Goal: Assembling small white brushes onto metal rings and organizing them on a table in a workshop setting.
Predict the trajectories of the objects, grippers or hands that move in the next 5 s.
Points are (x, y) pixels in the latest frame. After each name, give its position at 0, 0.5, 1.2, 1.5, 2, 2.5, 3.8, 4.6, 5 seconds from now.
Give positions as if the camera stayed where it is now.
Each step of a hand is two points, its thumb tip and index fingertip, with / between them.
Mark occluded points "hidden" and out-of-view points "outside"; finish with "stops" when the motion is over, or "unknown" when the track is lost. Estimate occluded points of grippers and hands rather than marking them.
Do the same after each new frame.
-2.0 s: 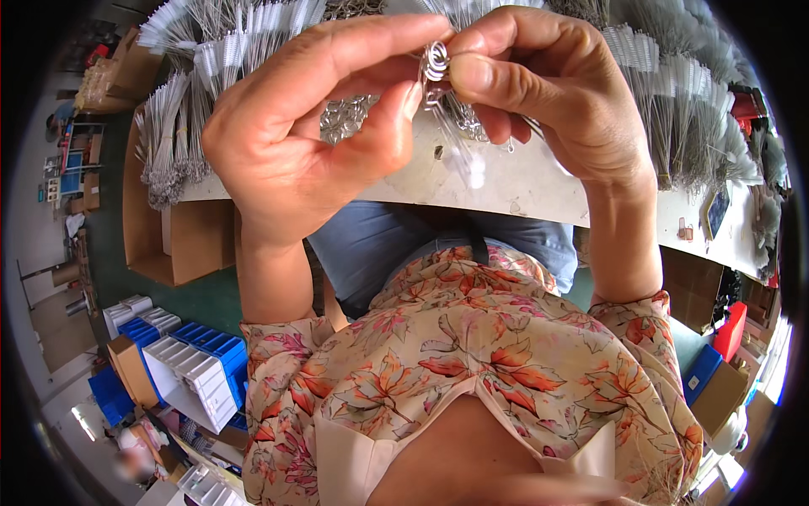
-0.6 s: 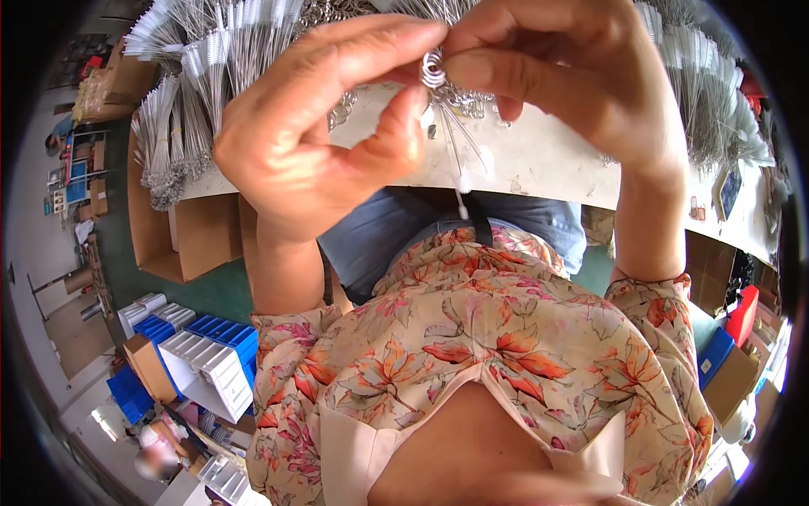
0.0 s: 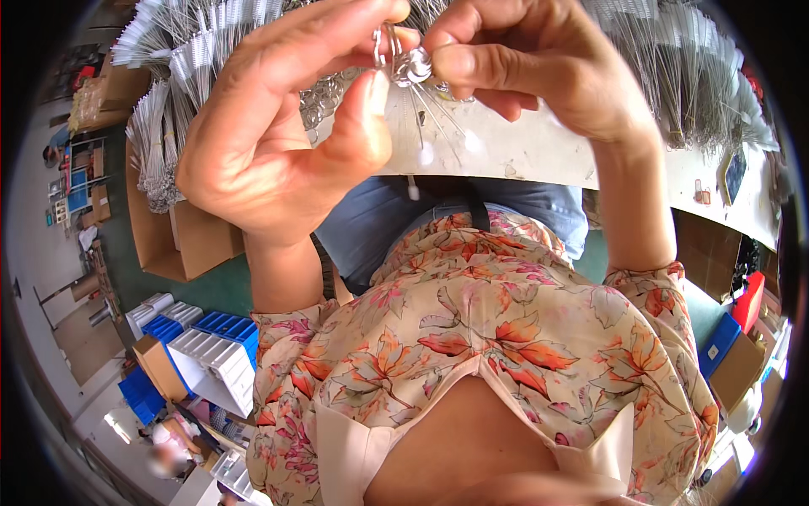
metal ring with white brushes: (421, 91) (420, 46) (417, 53) (423, 53) (431, 61) (423, 51) (353, 79) (233, 152) (193, 183)
left hand: (364, 75)/outside (373, 35)/outside (362, 14)/outside (367, 30)/outside (366, 28)/outside (370, 30)/outside (294, 33)/(334, 17) (158, 132)/(177, 96) (197, 179)/(201, 161)
right hand: (442, 60)/(422, 62) (424, 14)/(404, 20) (437, 27)/(420, 39) (448, 6)/(419, 10) (450, 24)/(428, 17) outside (373, 53)/(373, 57) (247, 136)/(244, 107) (185, 124)/(186, 154)

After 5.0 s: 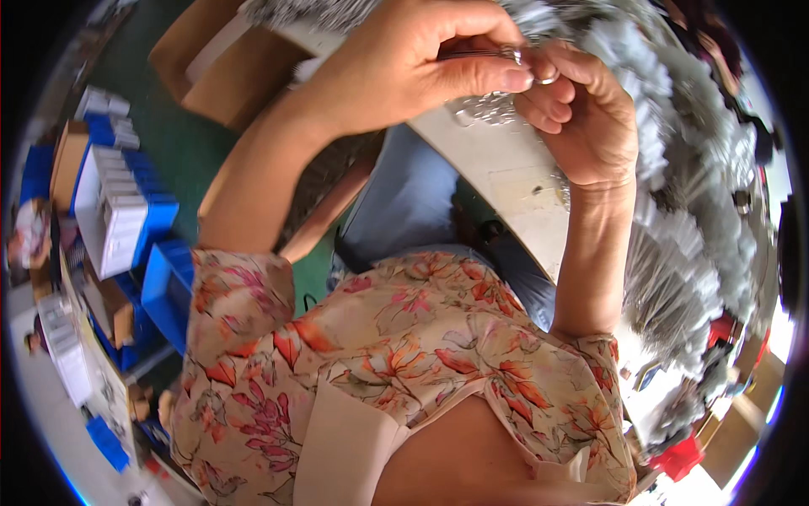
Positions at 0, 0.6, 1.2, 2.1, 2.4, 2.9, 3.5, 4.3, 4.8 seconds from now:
metal ring with white brushes: (487, 57) (259, 220) hidden hidden hidden hidden hidden hidden hidden
bunch of white wire brushes: hidden hidden hidden hidden hidden hidden (629, 128) (729, 212) (731, 199)
left hand: (518, 72)/(510, 61) (289, 217)/(291, 215) (353, 144)/(355, 133) outside outside outside outside (630, 84)/(619, 86) outside/(525, 5)
right hand: (574, 56)/(540, 55) (409, 153)/(409, 153) (411, 144)/(409, 142) (662, 137)/(659, 131) (677, 103)/(678, 101) (637, 90)/(639, 94) (666, 130)/(659, 130) (751, 205)/(748, 198) (722, 243)/(724, 249)

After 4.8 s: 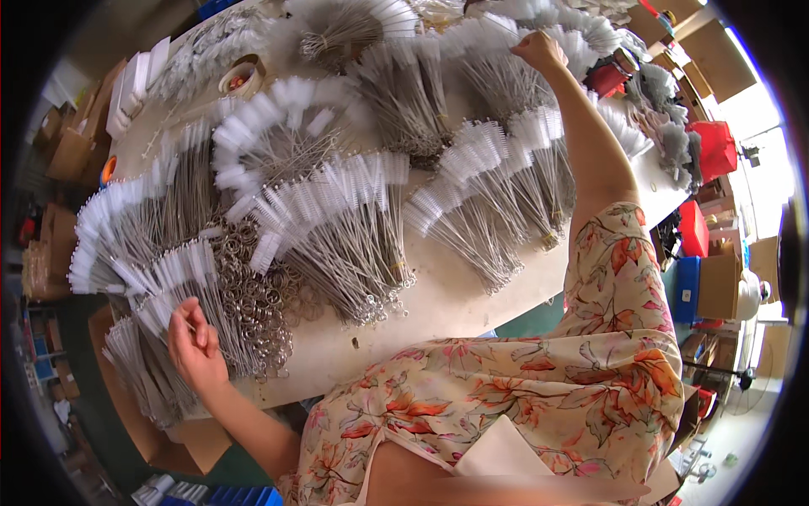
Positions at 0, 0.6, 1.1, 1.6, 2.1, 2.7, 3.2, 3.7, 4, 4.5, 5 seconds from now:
bunch of white wire brushes: (450, 61) (377, 132) (336, 340) (367, 355) (444, 301) (411, 318) (359, 353) (375, 338) (356, 350) (318, 351) (326, 357)
metal ring: hidden hidden hidden hidden hidden (270, 290) (298, 326) (310, 334) (291, 339) (291, 327) (297, 344)
left hand: (171, 315)/(191, 300) (284, 249)/(279, 218) (328, 300)/(316, 302) (351, 417)/(307, 348) (305, 340)/(301, 333) (283, 308)/(276, 305) (285, 356)/(281, 340) (292, 372)/(292, 353) (288, 370)/(270, 351) (281, 360)/(267, 350) (288, 381)/(274, 367)
right hand: (514, 47)/(523, 44) (385, 71)/(351, 89) (313, 247)/(292, 261) (329, 374)/(331, 370) (399, 337)/(398, 331) (365, 336)/(364, 333) (315, 377)/(313, 366) (335, 376)/(319, 374) (320, 378)/(311, 373) (291, 361)/(292, 360) (297, 371)/(296, 361)

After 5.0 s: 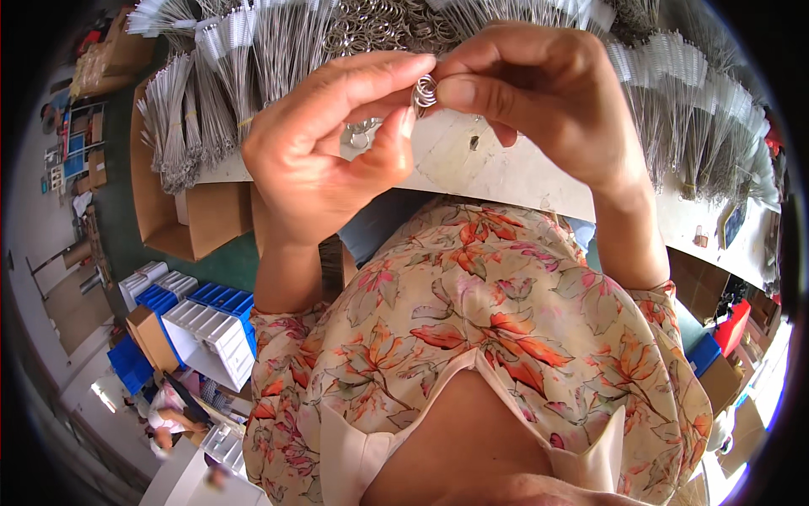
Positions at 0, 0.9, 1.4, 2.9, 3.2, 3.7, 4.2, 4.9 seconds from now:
bunch of white wire brushes: (474, 108) (491, 122) (498, 159) (502, 165) stops
metal ring: (418, 94) (427, 96) hidden (391, 158) stops
bunch of white wire brushes: hidden hidden hidden hidden (631, 89) (767, 179) hidden (512, 132)
left hand: (407, 103)/(410, 58) (400, 94)/(416, 48) (363, 107)/(368, 81) (277, 36)/(273, 38) (187, 33)/(188, 22) (226, 60)/(241, 45) (330, 16)/(356, 0) (526, 111)/(548, 95)
right hand: (443, 85)/(439, 80) (511, 79)/(502, 126) (448, 150)/(445, 146) (674, 106)/(670, 99) (638, 104)/(638, 101) (758, 170)/(755, 173) unknown

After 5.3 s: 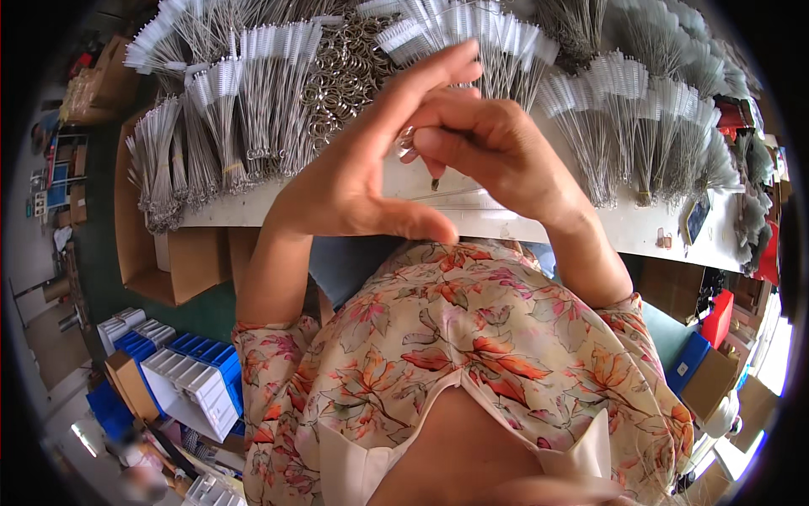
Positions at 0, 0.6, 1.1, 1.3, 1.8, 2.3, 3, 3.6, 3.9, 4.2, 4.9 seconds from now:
bunch of white wire brushes: (461, 202) (461, 202) (440, 186) (393, 178) (416, 166) (403, 160) (378, 160) (302, 183) (204, 302) (279, 278) hidden
metal ring: (362, 202) (362, 202) (357, 166) (371, 169) (394, 127) (374, 109) (342, 124) (277, 141) (188, 253) hidden hidden
bunch of white wire brushes: (474, 158) (633, 216) (435, 195) (437, 196) (448, 138) (429, 145) (401, 153) (299, 189) (208, 286) (279, 278) hidden
left hand: (456, 238)/(455, 44) (343, 192)/(338, 182) (352, 165)/(357, 163) (351, 167)/(369, 153) (363, 141)/(369, 85) (341, 104)/(369, 56) (324, 121)/(343, 101) (236, 142)/(264, 129) (169, 257)/(185, 247) (301, 249)/(305, 244) (235, 250)/(231, 247)
right hand: (422, 142)/(409, 145) (570, 200)/(569, 196) (389, 199)/(387, 193) (399, 191)/(396, 195) (426, 120)/(408, 120) (395, 130)/(392, 119) (381, 136)/(373, 129) (304, 178)/(305, 156) (334, 197)/(339, 186) (348, 220)/(351, 214) (352, 223)/(350, 218)

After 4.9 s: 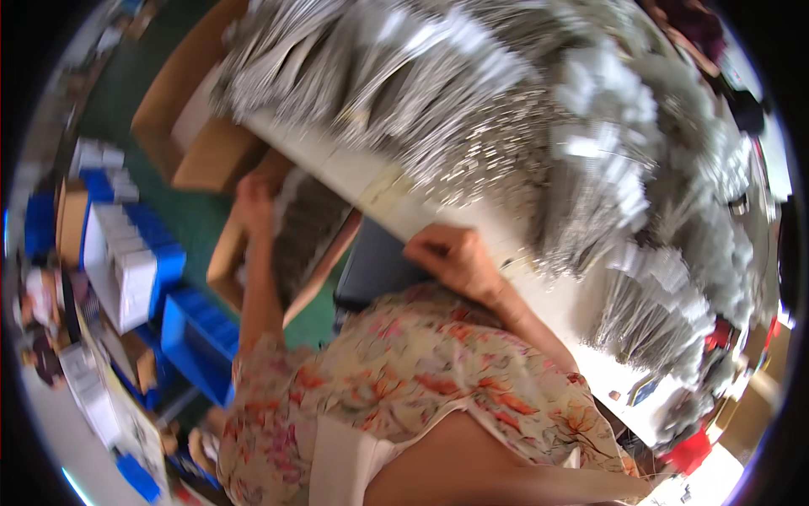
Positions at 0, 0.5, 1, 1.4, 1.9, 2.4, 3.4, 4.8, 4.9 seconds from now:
bunch of white wire brushes: hidden hidden hidden (522, 16) outside (440, 24) (590, 209) (594, 338) (607, 337)
left hand: (261, 181)/(258, 175) outside outside (512, 24)/(502, 16) outside (424, 45)/(439, 55) (638, 208)/(636, 203) (491, 181)/(502, 174) (492, 184)/(505, 175)
right hand: (416, 251)/(416, 245) (617, 244)/(619, 237) (591, 154)/(592, 143) (720, 175)/(711, 174) (667, 178)/(673, 183) (721, 215)/(717, 211) (665, 235)/(658, 212) (550, 316)/(553, 317) (564, 316)/(566, 317)

